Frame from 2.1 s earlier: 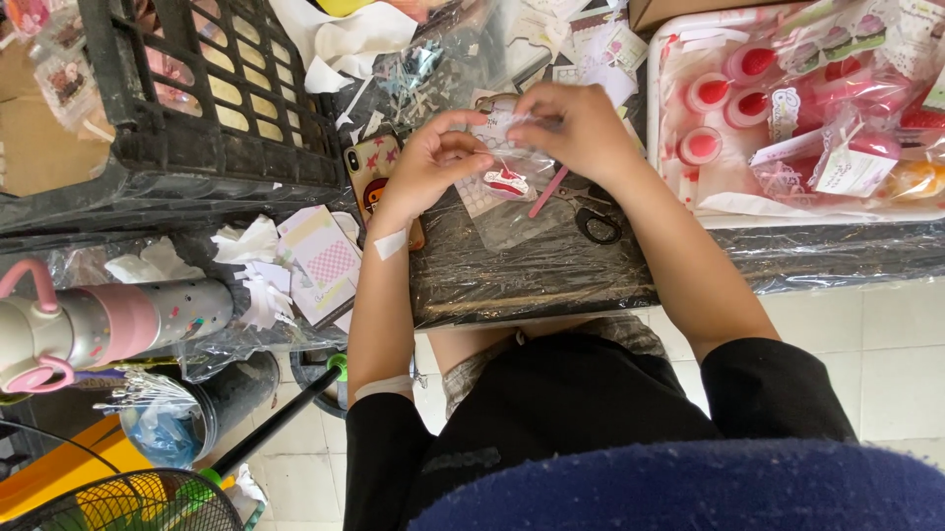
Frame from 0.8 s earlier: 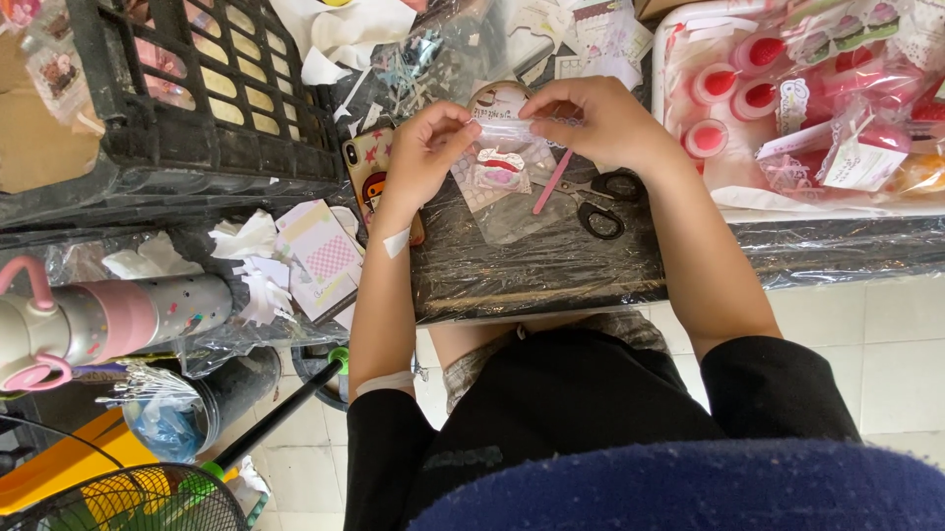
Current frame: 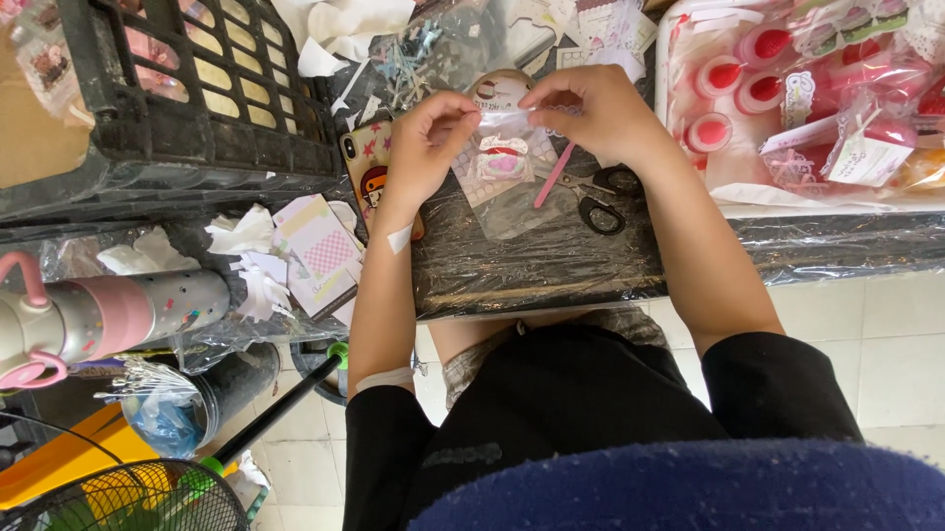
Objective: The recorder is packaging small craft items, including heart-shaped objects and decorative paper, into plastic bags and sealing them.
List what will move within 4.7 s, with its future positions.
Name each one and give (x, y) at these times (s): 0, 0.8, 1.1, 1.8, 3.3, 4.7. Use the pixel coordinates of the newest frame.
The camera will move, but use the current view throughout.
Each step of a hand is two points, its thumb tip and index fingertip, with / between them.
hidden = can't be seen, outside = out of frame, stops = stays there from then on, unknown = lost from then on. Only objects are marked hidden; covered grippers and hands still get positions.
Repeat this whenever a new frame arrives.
white paper lace strip: (505, 121) (498, 116) (499, 109) (497, 104) (512, 104) (502, 91)
left hand: (476, 119)/(476, 111) (469, 117)/(468, 105) (471, 116)/(472, 104) (469, 108)/(468, 95) (475, 113)/(479, 101) (471, 112)/(466, 80)
right hand: (536, 118)/(529, 102) (524, 113)/(521, 101) (530, 110)/(530, 105) (523, 114)/(533, 102) (543, 97)/(540, 86) (540, 105)/(535, 80)

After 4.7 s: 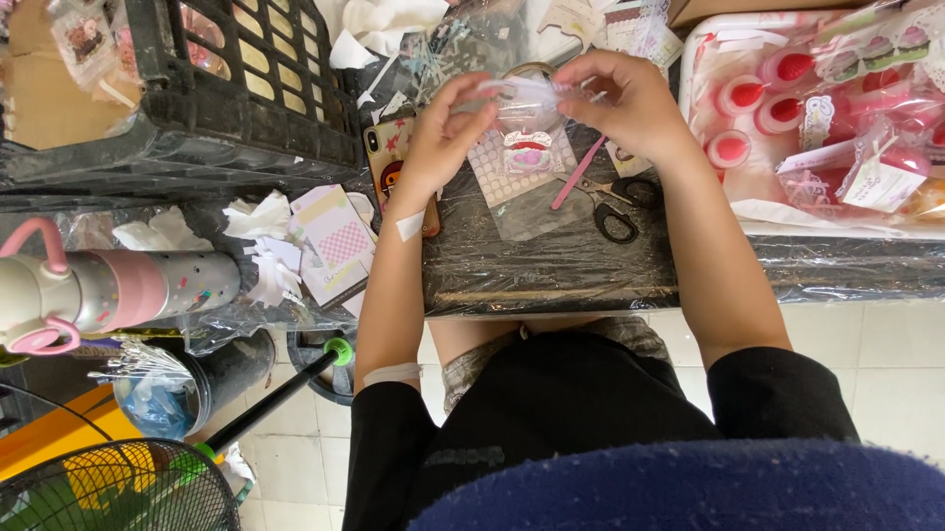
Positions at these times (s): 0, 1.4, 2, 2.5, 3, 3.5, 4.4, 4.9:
white paper lace strip: (524, 91) (533, 135) (525, 124) (530, 108) (537, 102) (536, 102) (590, 49) (644, 16)
left hand: (492, 110)/(490, 79) (531, 137)/(534, 92) (506, 122)/(506, 96) (494, 102)/(488, 87) (500, 104)/(498, 78) (495, 104)/(496, 88) (505, 112)/(495, 67) (511, 106)/(516, 81)
right hand: (561, 108)/(559, 83) (557, 139)/(550, 94) (565, 115)/(560, 92) (569, 109)/(577, 74) (573, 106)/(576, 92) (575, 104)/(572, 92) (613, 45)/(609, 22) unknown

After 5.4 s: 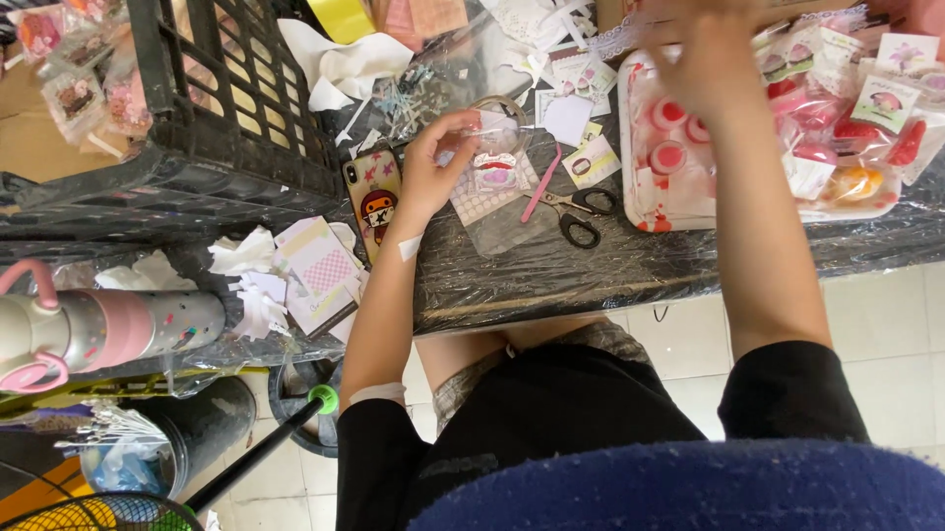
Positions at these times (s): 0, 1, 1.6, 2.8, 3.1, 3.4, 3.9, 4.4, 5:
left hand: (475, 142)/(475, 121) (464, 143)/(455, 103) (454, 135)/(442, 110) (464, 146)/(459, 136) (463, 147)/(459, 134) (465, 144)/(464, 136) (454, 134)/(456, 129) (457, 138)/(460, 132) (458, 135)/(468, 126)
right hand: (648, 49)/(645, 42) (516, 136)/(519, 116) (510, 144)/(512, 127) (513, 147)/(513, 137) (514, 144)/(512, 135) (517, 134)/(512, 130) (503, 151)/(507, 112) (512, 136)/(505, 129) (531, 121)/(524, 122)

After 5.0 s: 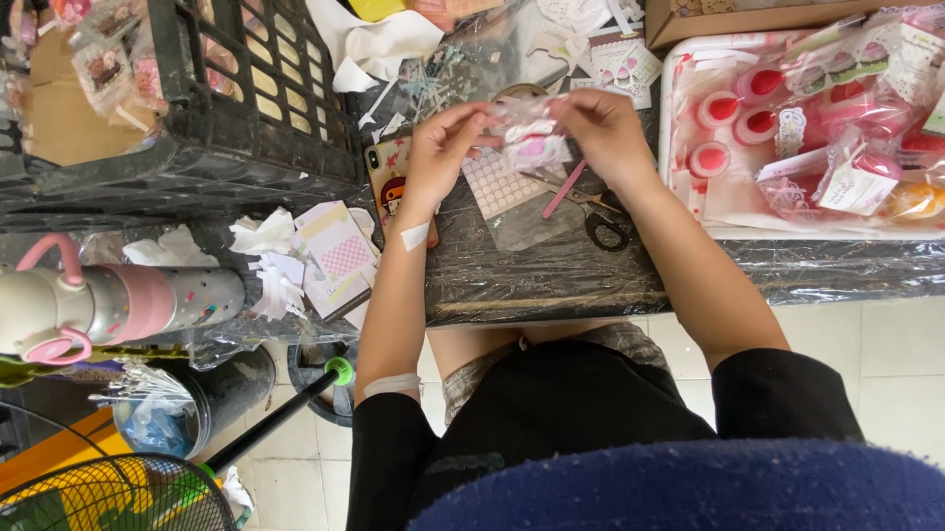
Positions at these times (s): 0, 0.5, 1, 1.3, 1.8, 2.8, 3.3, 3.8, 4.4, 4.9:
small clear bag with red heart and decorative paper: (532, 136) (614, 65) (531, 135) (528, 139) (525, 143) (522, 148) (532, 126) (530, 119) (575, 98) (529, 137)
left hand: (479, 119)/(490, 110) (475, 121)/(485, 111) (505, 129)/(506, 97) (506, 135)/(509, 109) (517, 144)/(512, 112) (505, 136)/(505, 119) (489, 127)/(502, 112) (512, 143)/(507, 105) (509, 141)/(516, 112) (493, 123)/(492, 99)
right hand: (556, 107)/(548, 107) (655, 26)/(643, 38) (558, 103)/(553, 106) (550, 108)/(548, 116) (548, 113)/(546, 119) (539, 139)/(539, 128) (567, 92)/(555, 97) (572, 88)/(560, 92) (626, 59)/(602, 60) (558, 100)/(548, 110)

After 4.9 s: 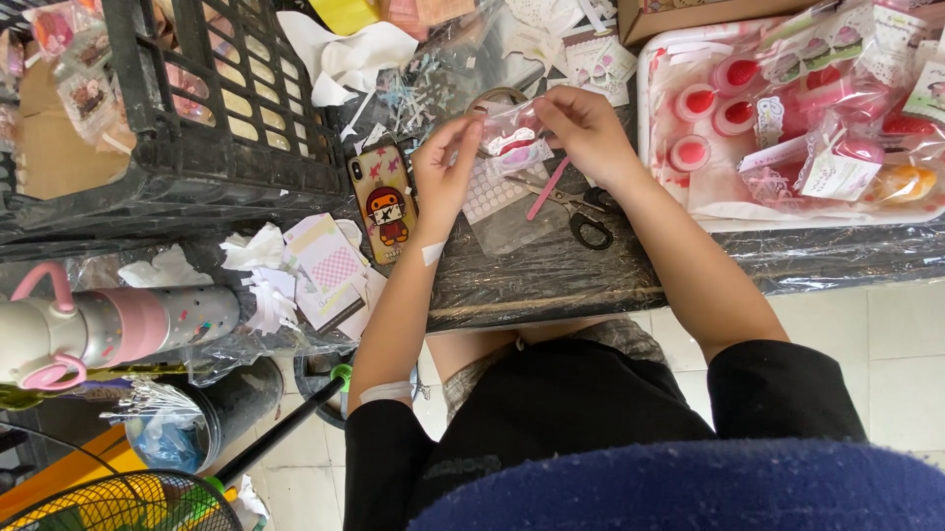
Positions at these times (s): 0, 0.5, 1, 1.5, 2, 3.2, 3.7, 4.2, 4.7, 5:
small clear bag with red heart and decorative paper: (515, 142) (521, 140) (533, 129) (541, 129) (543, 129) (495, 121) (508, 139) (496, 191) (497, 206) (497, 219)
flat clear bag with grid-patterned sheet: (503, 199) (503, 199) (503, 199) (503, 199) (503, 199) (503, 199) (503, 199) (476, 173) (470, 180) (470, 180)
left hand: (478, 131)/(476, 106) (479, 129)/(486, 116) (494, 137)/(498, 127) (503, 143)/(505, 132) (506, 147)/(505, 133) (462, 134)/(465, 124) (506, 166)/(499, 132) (519, 195)/(514, 131) (480, 176)/(480, 170) (465, 190)/(470, 190)
right hand: (542, 103)/(533, 114) (542, 99)/(540, 97) (549, 92)/(548, 93) (555, 88)/(551, 84) (555, 88)/(552, 83) (558, 97)/(553, 81) (539, 116)/(531, 112) (528, 176)/(516, 183) (519, 172)/(516, 164) (519, 178)/(517, 172)

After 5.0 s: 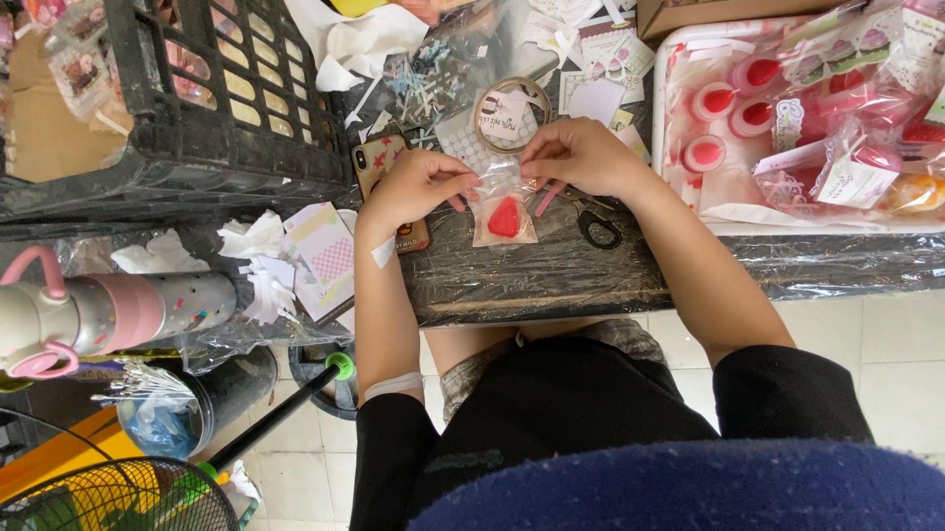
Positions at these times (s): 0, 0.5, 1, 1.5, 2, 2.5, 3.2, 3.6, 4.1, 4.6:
roll of white tape: (511, 115) (511, 115) (519, 109) (504, 99) (504, 104) (496, 95) (519, 92) (534, 102) stops
left hand: (471, 179)/(476, 179) (467, 188)/(467, 179) (464, 172)/(461, 168) (473, 128)/(484, 110) (461, 114)/(480, 96) (462, 110)/(481, 99) (474, 115)/(482, 89) (514, 145)/(506, 122) (509, 142)/(503, 123) (493, 133)/(493, 121)
right hand: (528, 169)/(525, 163) (522, 185)/(521, 179) (540, 148)/(539, 141) (524, 146)/(523, 132) (553, 105)/(546, 90) (544, 115)/(538, 82) (539, 126)/(528, 121) (547, 113)/(533, 107) (542, 123)/(528, 117) (548, 114)/(534, 107)

